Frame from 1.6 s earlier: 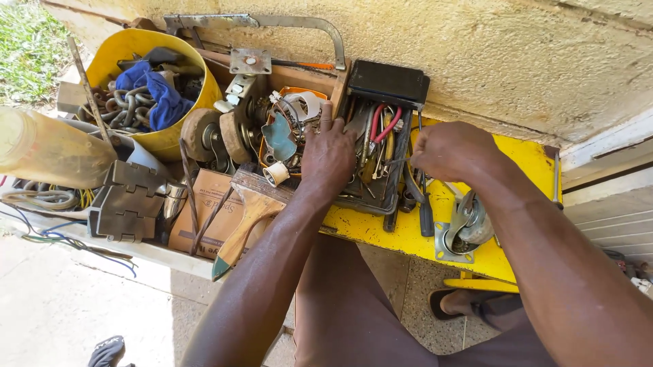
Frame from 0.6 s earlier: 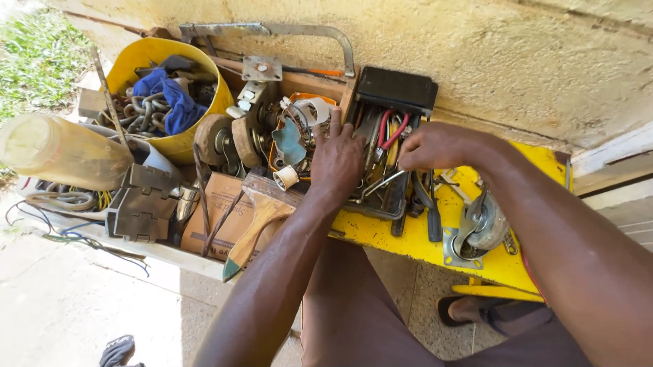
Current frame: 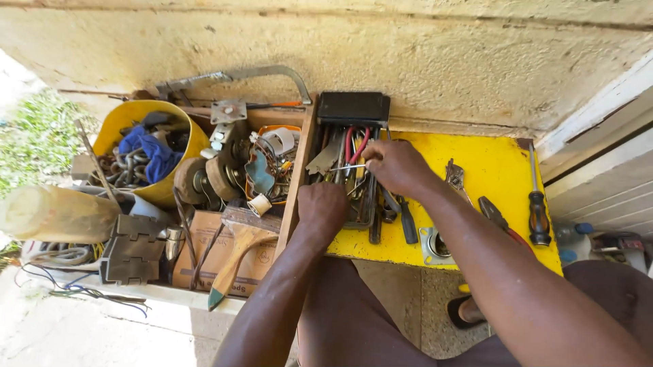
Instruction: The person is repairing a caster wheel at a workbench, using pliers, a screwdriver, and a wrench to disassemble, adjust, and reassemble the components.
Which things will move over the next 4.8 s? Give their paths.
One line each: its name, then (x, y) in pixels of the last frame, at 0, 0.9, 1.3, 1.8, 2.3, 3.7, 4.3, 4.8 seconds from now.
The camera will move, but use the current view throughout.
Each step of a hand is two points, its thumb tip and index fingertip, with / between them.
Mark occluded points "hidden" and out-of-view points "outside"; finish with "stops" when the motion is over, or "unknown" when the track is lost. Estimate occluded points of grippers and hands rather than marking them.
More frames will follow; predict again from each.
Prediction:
caster wheel with metal mounting plate: (439, 245) (439, 245) (439, 245) (448, 219) (444, 218) (453, 224) stops
silver double-ended ring wrench: hidden (444, 234) (488, 270) (483, 262) (484, 266) (519, 232) (526, 213) (527, 214)
thin dark metal screwdriver: hidden (459, 186) (459, 186) (458, 189) (449, 186) (478, 192) (488, 194) (488, 193)
yellow-handled screwdriver: (364, 165) (359, 200) stops
left hand: (335, 204)/(331, 211) (431, 262)/(427, 266) (463, 237)/(445, 220) (477, 236)/(448, 209) (470, 237)/(444, 209) (464, 239)/(457, 213) (464, 237)/(464, 209) (465, 235)/(464, 208)
right hand: (372, 165)/(363, 160) (456, 233)/(429, 222) (492, 246)/(476, 261) (486, 236)/(465, 253) (483, 232)/(473, 253) (532, 221)/(496, 226) (529, 196)/(509, 206) (537, 196)/(515, 204)

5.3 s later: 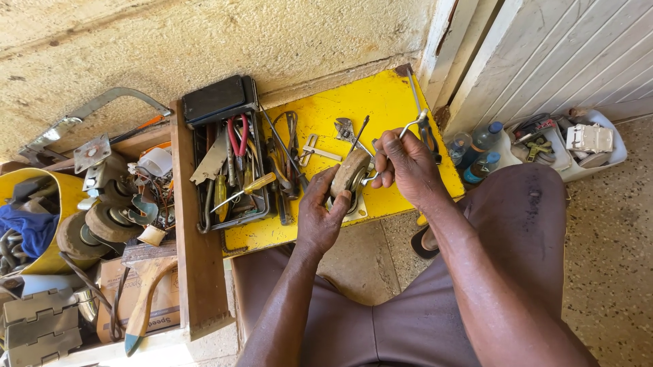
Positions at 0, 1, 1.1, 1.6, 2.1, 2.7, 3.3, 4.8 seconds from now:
caster wheel with metal mounting plate: (349, 177) (350, 185) (351, 183) (349, 183) (344, 184) (342, 186) (334, 186) (335, 188)
silver double-ended ring wrench: (394, 147) (377, 235) (377, 228) (372, 223) (372, 218) (374, 223) (365, 218) (379, 216)
thin dark metal screwdriver: (356, 141) (363, 147) (362, 145) (353, 144) (336, 147) (335, 150) (318, 152) (317, 155)
left hand: (346, 191)/(338, 164) (341, 151)/(350, 151) (348, 156)/(357, 154) (339, 163)/(347, 158) (331, 166)/(338, 162) (330, 167)/(336, 163) (318, 172)/(321, 170) (318, 173)/(321, 167)
right hand: (389, 134)/(377, 146) (366, 209)/(364, 218) (370, 203)/(361, 215) (375, 191)/(362, 208) (365, 184)/(366, 193) (365, 187)/(358, 185) (358, 187)/(350, 181) (355, 180)/(347, 177)

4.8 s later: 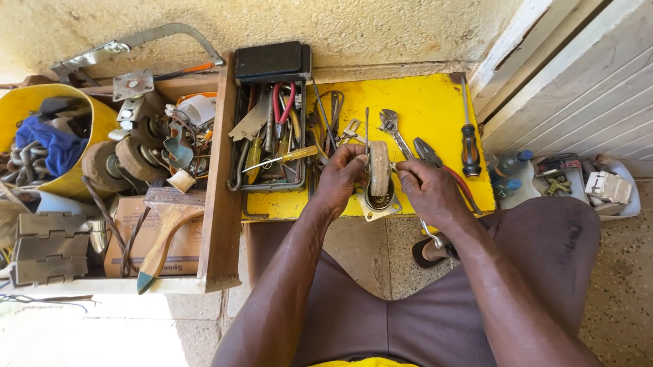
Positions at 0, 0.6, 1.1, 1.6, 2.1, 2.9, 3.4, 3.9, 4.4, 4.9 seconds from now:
silver double-ended ring wrench: (419, 212) (413, 213) (410, 209) (416, 203) (404, 202) (387, 199) (368, 219) (358, 199) (350, 182) (343, 199)
thin dark metal screwdriver: (367, 139) (362, 139) (358, 140) (333, 148) (340, 163) (326, 171) (360, 219) (385, 191) (409, 164) (395, 166)
left hand: (364, 157)/(367, 152) (364, 158)/(366, 139) (365, 157)/(366, 143) (352, 157)/(345, 146) (357, 164)/(346, 159) (329, 173)/(330, 167) (367, 236)/(373, 239) (367, 226)/(371, 225) (348, 189)/(353, 170) (343, 192)/(353, 175)
right hand: (403, 172)/(394, 167) (404, 174)/(394, 171) (402, 176)/(393, 171) (405, 178)/(408, 158) (403, 178)/(406, 170) (384, 186)/(376, 175) (382, 202)/(389, 194) (346, 222)/(348, 210) (399, 155)/(400, 147) (388, 162)/(389, 159)

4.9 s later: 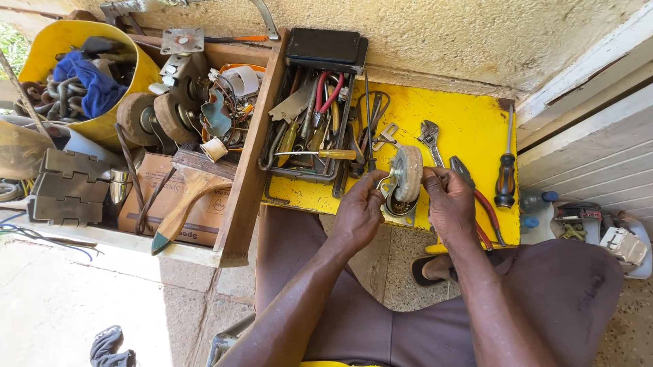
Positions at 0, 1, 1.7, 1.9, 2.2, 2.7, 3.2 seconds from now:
silver double-ended ring wrench: (371, 199) (379, 218) (383, 219) (370, 209) (368, 209) (355, 206) (358, 213)
left hand: (373, 192)/(387, 177) (387, 192)/(392, 174) (385, 194)/(390, 174) (385, 185)/(390, 174) (377, 192)/(390, 174) (365, 190)/(378, 172) (365, 179)/(388, 176)

